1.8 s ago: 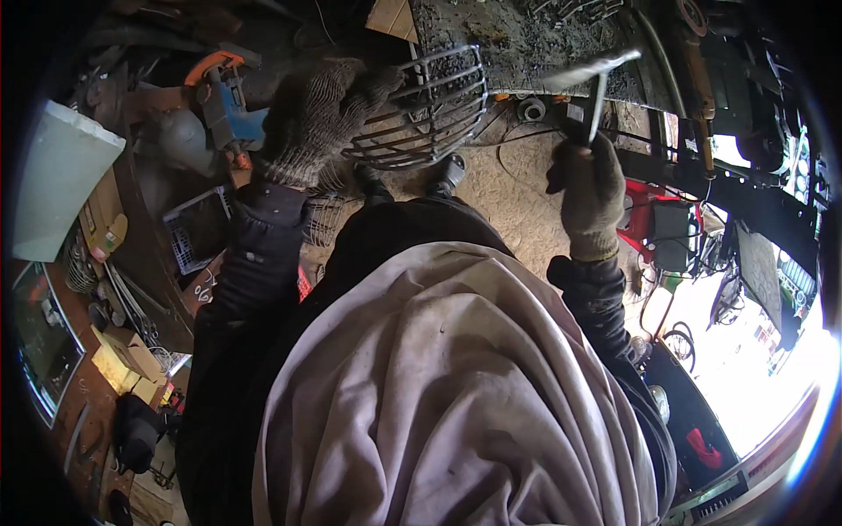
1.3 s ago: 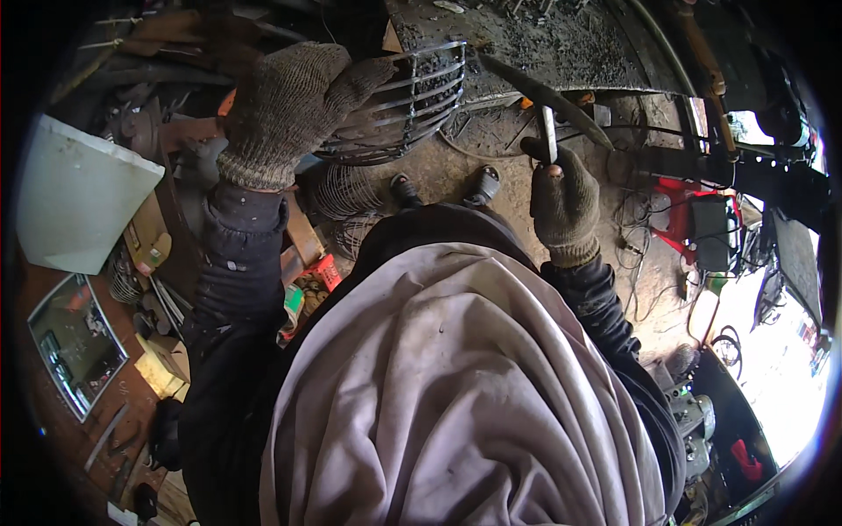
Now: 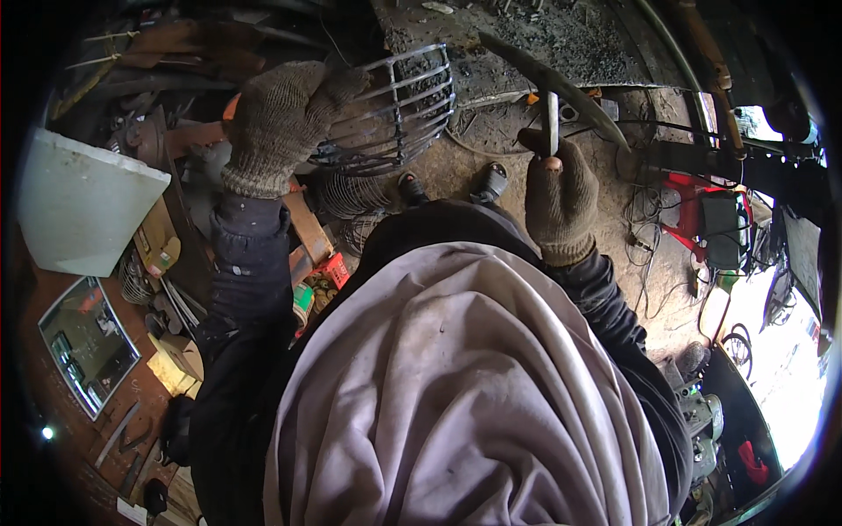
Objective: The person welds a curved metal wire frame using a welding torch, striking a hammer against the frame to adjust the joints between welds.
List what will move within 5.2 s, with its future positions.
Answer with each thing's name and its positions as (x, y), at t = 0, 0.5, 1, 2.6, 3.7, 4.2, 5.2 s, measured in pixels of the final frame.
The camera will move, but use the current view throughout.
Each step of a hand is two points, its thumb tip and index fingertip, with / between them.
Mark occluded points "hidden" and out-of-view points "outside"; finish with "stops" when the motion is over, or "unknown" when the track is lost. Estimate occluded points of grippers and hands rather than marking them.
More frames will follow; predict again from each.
curved metal wire frame: (388, 112) (402, 127) (425, 132) (398, 120) (434, 123) (441, 125) (445, 124)
metal chipping hammer: (553, 113) (518, 74) (509, 56) (567, 84) (562, 102) (520, 108) (542, 109)
left hand: (358, 83)/(333, 84) (359, 78)/(356, 75) (373, 85)/(381, 72) (325, 123)/(310, 113) (372, 101)/(369, 83) (378, 105)/(377, 76) (381, 93)/(383, 83)
right hand: (543, 152)/(528, 138) (528, 123)/(524, 121) (515, 108)/(515, 114) (563, 129)/(544, 125) (550, 148)/(541, 139) (526, 159)/(521, 146) (532, 159)/(530, 150)

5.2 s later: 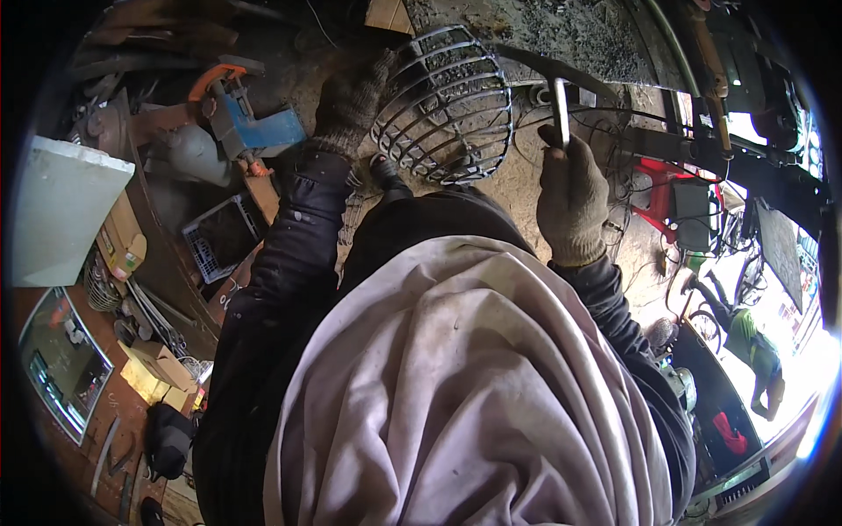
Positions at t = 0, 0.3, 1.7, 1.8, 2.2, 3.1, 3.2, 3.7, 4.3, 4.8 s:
curved metal wire frame: (442, 107) (440, 107) (441, 107) (438, 104) (426, 74) (434, 85) (434, 86) (435, 106) stops
metal chipping hammer: (560, 101) (564, 100) (578, 86) (590, 88) (588, 105) (583, 105) (583, 105) (571, 105) (563, 93) (551, 86)
left hand: (377, 71)/(377, 60) (377, 74)/(378, 59) (379, 68)/(378, 68) (376, 66)/(377, 69) (337, 54)/(317, 54) (347, 60)/(328, 62) (352, 58)/(334, 61) (378, 71)/(377, 56) stops
right hand: (548, 150)/(544, 140) (543, 146)/(539, 137) (568, 134)/(570, 118) (579, 135)/(574, 118) (569, 143)/(560, 128) (565, 142)/(559, 124) (566, 142)/(558, 124) (565, 148)/(551, 132) (552, 147)/(543, 132) (547, 139)/(544, 127)

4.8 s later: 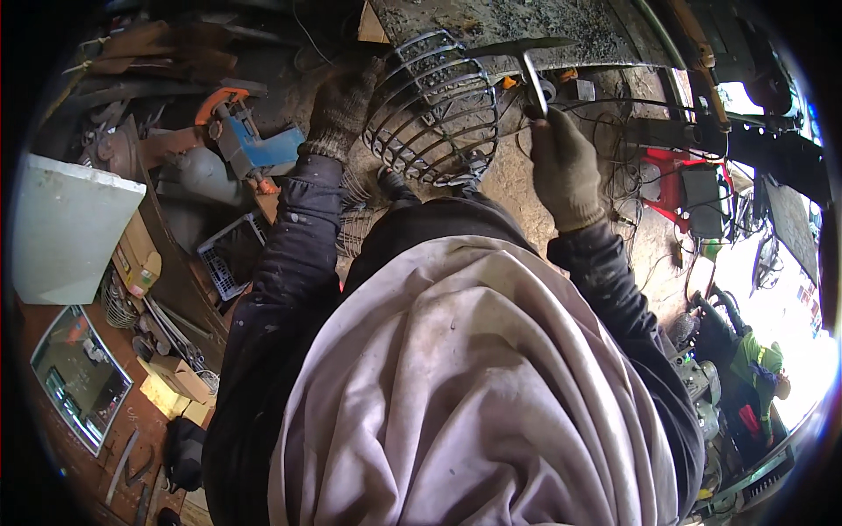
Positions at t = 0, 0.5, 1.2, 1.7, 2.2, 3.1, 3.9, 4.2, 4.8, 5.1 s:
curved metal wire frame: (432, 108) (431, 108) (446, 110) (444, 108) (431, 107) (450, 111) stops
metal chipping hammer: (533, 76) (535, 82) (571, 79) (564, 121) (523, 96) (556, 123) (534, 111) stops
left hand: (373, 80)/(375, 65) (371, 74)/(370, 65) (394, 66)/(395, 73) (372, 87)/(381, 59) (363, 84)/(369, 54) (372, 88)/(374, 77) (377, 88)/(382, 62) (374, 88)/(382, 60) (381, 79)/(381, 66) (375, 81)/(382, 63)
right hand: (534, 128)/(531, 117) (547, 131)/(543, 123) (559, 121)/(559, 118) (550, 168)/(551, 159) (538, 146)/(551, 123) (531, 160)/(548, 137) (526, 160)/(544, 136) (526, 165)/(541, 146) stops

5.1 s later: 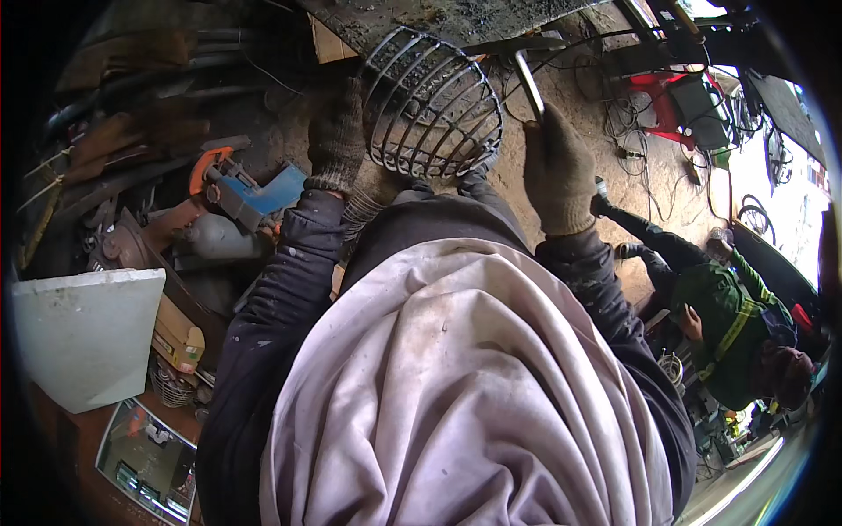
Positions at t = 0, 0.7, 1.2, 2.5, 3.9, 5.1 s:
curved metal wire frame: (433, 104) (390, 116) (382, 114) (402, 104) (375, 95) (391, 97)
metal chipping hammer: (526, 75) (581, 76) (577, 74) (513, 91) (556, 63) (510, 79)
left hand: (353, 97)/(352, 78) (313, 129)/(285, 106) (299, 132)/(274, 99) (315, 102)/(314, 82) (300, 123)/(286, 106) (319, 100)/(309, 92)
right hand: (530, 127)/(540, 105) (563, 119)/(556, 105) (557, 115)/(550, 110) (515, 133)/(519, 119) (546, 102)/(534, 95) (509, 120)/(506, 105)

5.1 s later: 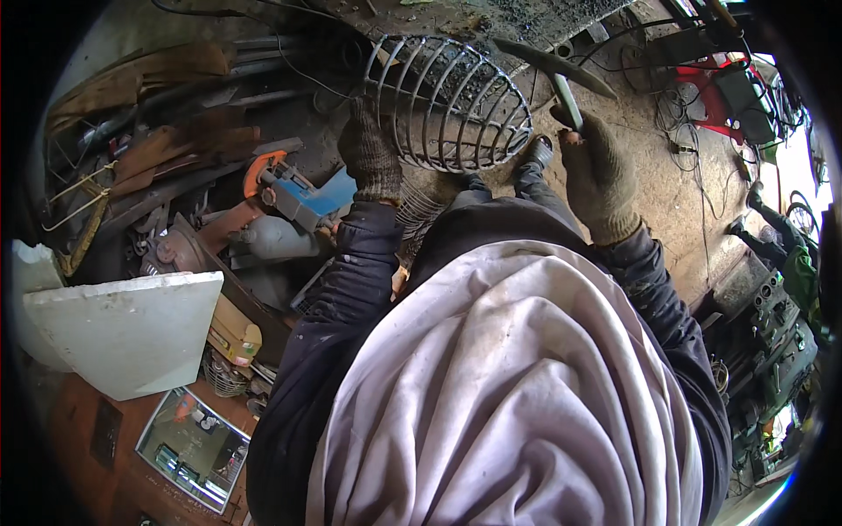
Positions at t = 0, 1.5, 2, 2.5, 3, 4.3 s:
curved metal wire frame: (445, 105) (389, 71) outside outside outside outside
metal chipping hammer: (563, 92) outside stops
left hand: (372, 110)/(361, 102) (279, 101)/(223, 65) outside outside outside outside
right hand: (564, 134)/(560, 117) (636, 27)/(633, 7) unknown

